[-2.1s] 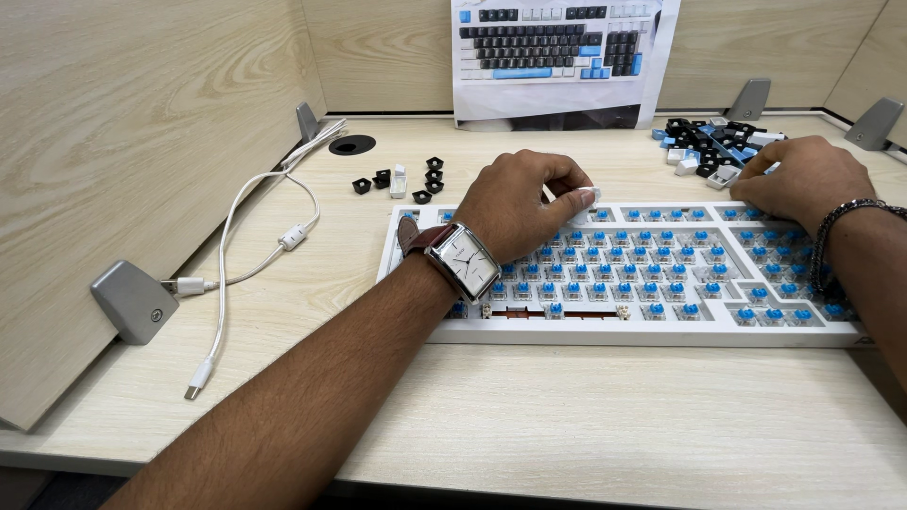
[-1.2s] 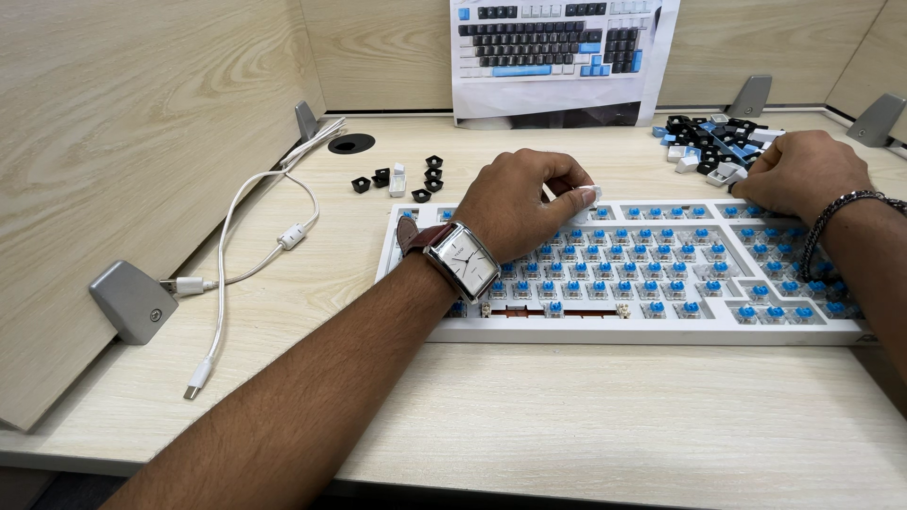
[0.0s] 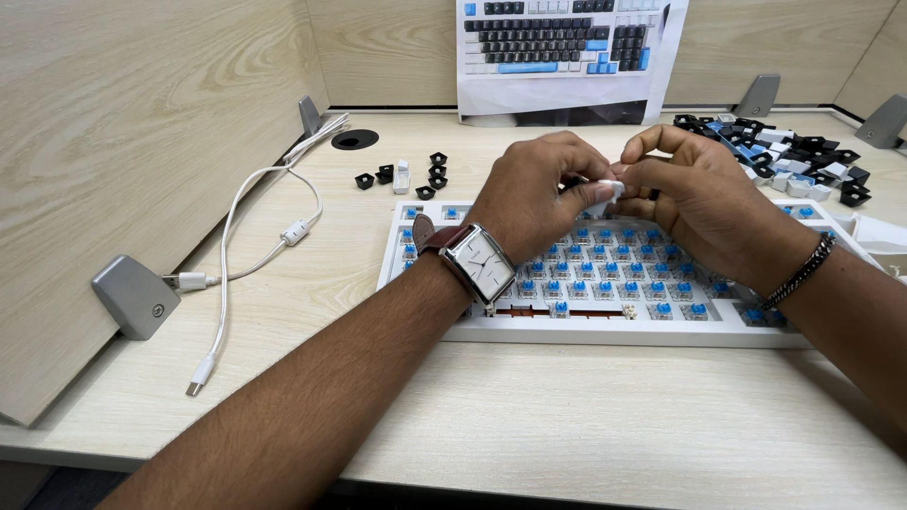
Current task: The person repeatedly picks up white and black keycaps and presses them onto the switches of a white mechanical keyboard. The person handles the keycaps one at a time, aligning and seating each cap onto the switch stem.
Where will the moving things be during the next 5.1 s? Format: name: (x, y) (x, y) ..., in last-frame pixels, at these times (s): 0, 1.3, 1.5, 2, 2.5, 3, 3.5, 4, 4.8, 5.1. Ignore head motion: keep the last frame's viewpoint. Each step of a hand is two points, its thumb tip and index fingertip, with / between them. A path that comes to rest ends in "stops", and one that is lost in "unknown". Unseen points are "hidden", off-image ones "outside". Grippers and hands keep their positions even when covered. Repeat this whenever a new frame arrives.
small folded white wipe: (608, 191) (603, 172) (602, 173) (607, 165) (619, 169) stops
left hand: (610, 189)/(605, 185) (576, 169)/(586, 131) (577, 169)/(584, 130) (583, 182)/(589, 150) (583, 185)/(603, 137) (587, 191)/(606, 150) (585, 190)/(604, 149) (583, 174)/(594, 158) (586, 166)/(589, 156) (590, 164)/(588, 159)
right hand: (623, 171)/(625, 159) (599, 184)/(604, 173) (599, 185)/(608, 178) (606, 169)/(606, 164) (606, 171)/(611, 171) (602, 177)/(606, 176) (602, 178)/(606, 175) (607, 172)/(615, 155) (609, 172)/(612, 165) (607, 173)/(610, 168)

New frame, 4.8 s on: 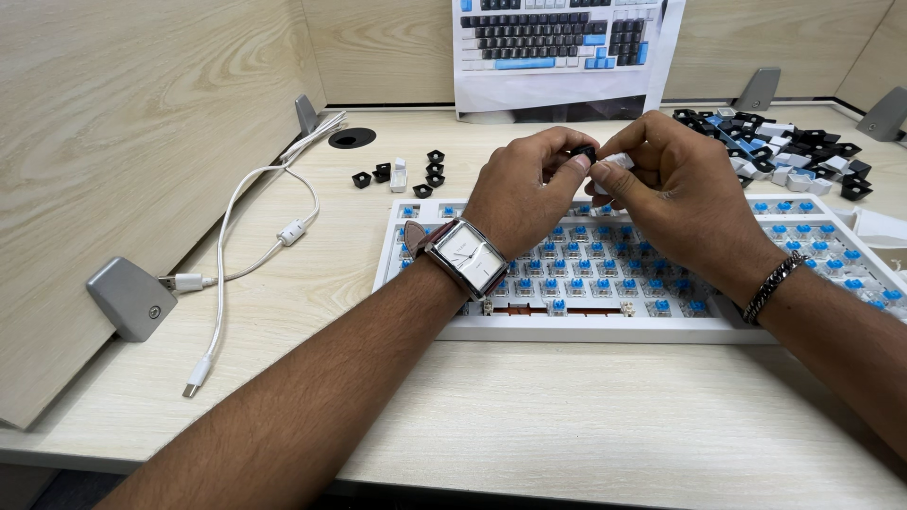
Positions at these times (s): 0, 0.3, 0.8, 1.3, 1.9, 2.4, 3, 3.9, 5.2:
right hand: (606, 168)/(610, 161) (605, 169)/(608, 164) (617, 157)/(624, 143) (605, 166)/(616, 162) (604, 169)/(617, 164) (597, 176)/(615, 174) (610, 159)/(614, 155) (614, 171)/(619, 169) (610, 164)/(622, 156)

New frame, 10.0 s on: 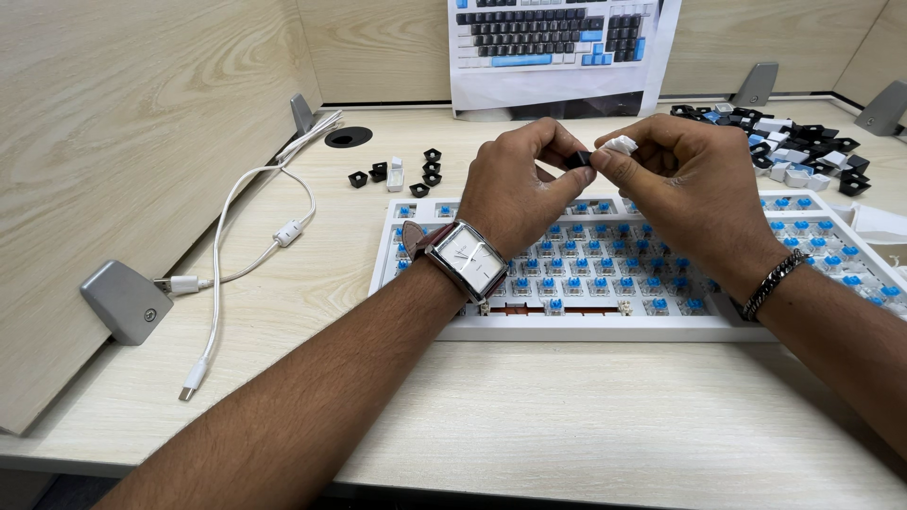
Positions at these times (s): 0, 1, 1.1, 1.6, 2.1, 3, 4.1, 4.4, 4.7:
small folded white wipe: (618, 146) (611, 143) (612, 141) (595, 143) (608, 148) (614, 132) (607, 148) (613, 141) (615, 141)
black keycap: (578, 160) (584, 149) (586, 149) (582, 147) (584, 144) (583, 138) (580, 144) (581, 153) (583, 155)
left hand: (590, 172)/(576, 163) (591, 162)/(586, 161) (594, 163)/(585, 165) (577, 146)/(580, 167) (582, 144)/(585, 165) (587, 152)/(577, 140) (581, 159)/(585, 132) (586, 164)/(585, 141) (588, 168)/(585, 146)
right hand: (605, 162)/(612, 159) (614, 153)/(621, 143) (612, 148)/(619, 137) (591, 169)/(594, 138) (596, 160)/(605, 147) (610, 142)/(616, 134) (608, 157)/(617, 141) stops

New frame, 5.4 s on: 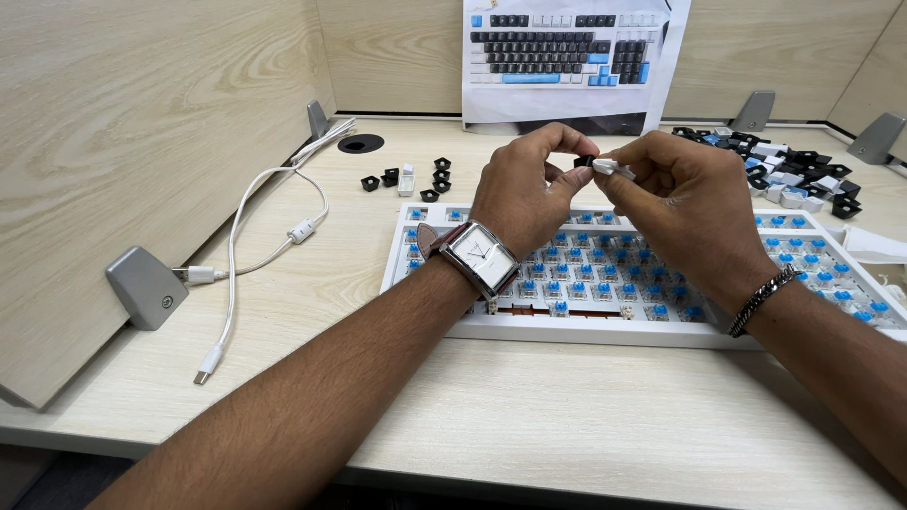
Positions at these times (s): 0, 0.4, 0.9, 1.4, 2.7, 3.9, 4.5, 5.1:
left hand: (589, 176)/(589, 157) (593, 169)/(593, 150) (590, 179)/(601, 145) (585, 178)/(600, 121) (583, 173)/(590, 151) (590, 174)/(584, 159) (593, 165)/(586, 147) (588, 169)/(584, 154)
right hand: (602, 180)/(615, 177) (613, 165)/(608, 152) (606, 167)/(612, 159) (608, 175)/(615, 155) (613, 173)/(611, 154) (613, 165)/(617, 157) (615, 175)/(615, 159) (616, 176)/(617, 159)

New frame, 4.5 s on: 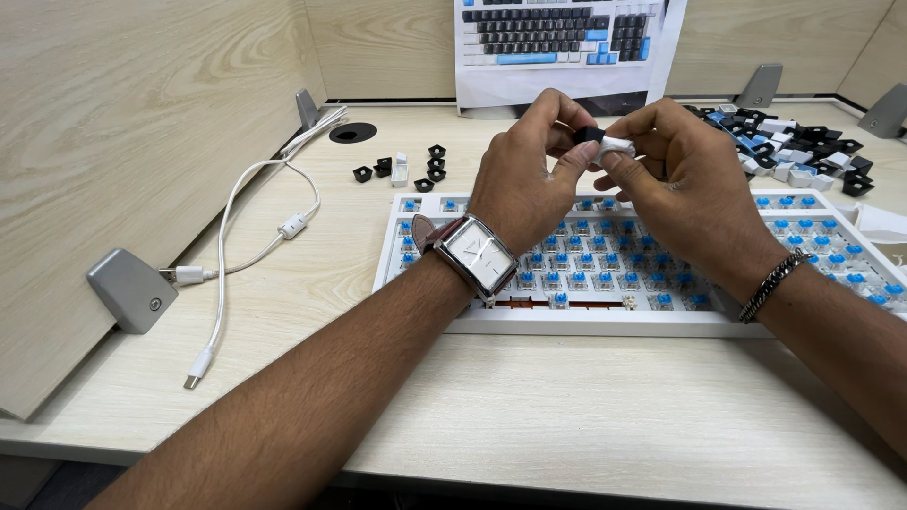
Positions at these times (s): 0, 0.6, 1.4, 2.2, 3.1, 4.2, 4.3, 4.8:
black keycap: (588, 136) (584, 138) (587, 145) (591, 134) (587, 142) (582, 166) (584, 155) (589, 144)
left hand: (591, 148)/(584, 129) (586, 152)/(581, 137) (611, 154)/(586, 150) (590, 143)/(583, 136) (588, 152)/(585, 142) (590, 179)/(578, 168) (594, 173)/(580, 162) (589, 160)/(581, 140)
right hand: (614, 158)/(615, 141) (615, 159)/(616, 141) (615, 152)/(618, 136) (622, 147)/(625, 137) (617, 156)/(621, 138) (612, 169)/(617, 164) (614, 168)/(617, 161) (605, 174)/(612, 161)

